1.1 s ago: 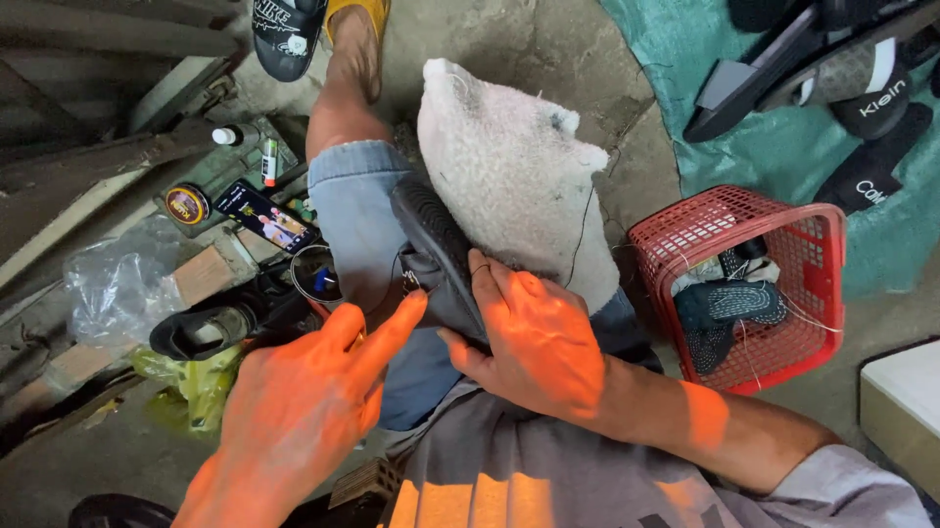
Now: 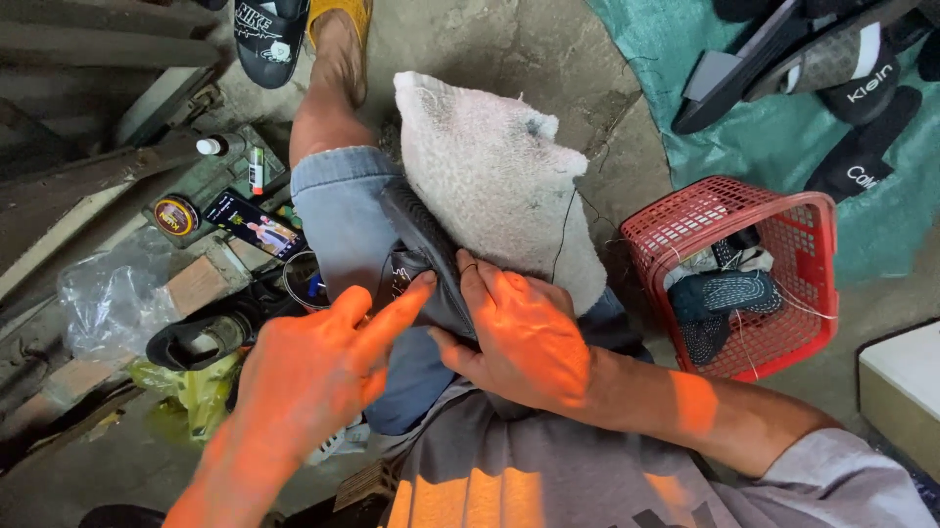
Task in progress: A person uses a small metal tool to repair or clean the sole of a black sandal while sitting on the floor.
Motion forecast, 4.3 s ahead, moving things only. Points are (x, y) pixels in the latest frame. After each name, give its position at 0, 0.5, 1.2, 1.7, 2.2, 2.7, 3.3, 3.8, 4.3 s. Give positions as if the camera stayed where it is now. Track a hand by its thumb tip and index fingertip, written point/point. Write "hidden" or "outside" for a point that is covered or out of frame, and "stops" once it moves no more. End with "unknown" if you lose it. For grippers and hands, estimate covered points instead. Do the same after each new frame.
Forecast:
black sandal: (435, 267) (438, 265) (446, 331) (453, 346) (453, 336) (448, 323) (456, 313) stops
small metal stitching awl: hidden hidden (395, 321) (403, 328) (400, 320) (393, 310) (392, 306) (309, 367) hidden
black thread: (562, 235) (562, 235) (565, 274) (571, 263) (577, 251) (572, 247) (568, 242) (545, 271) (517, 304)
left hand: (363, 358)/(424, 285) (369, 319)/(428, 282) (387, 331)/(400, 328) (409, 334)/(397, 338) (419, 333)/(396, 320) (407, 322)/(386, 311) (423, 312)/(357, 329) (354, 371)/(284, 386) (379, 345)/(376, 338)
right hand: (433, 330)/(463, 252) (434, 331)/(465, 252) (563, 235)/(537, 229) (476, 293)/(473, 273) (508, 319)/(501, 330) (477, 288)/(459, 273) (491, 298)/(427, 282) (502, 279)/(473, 249) (586, 344)/(603, 359)

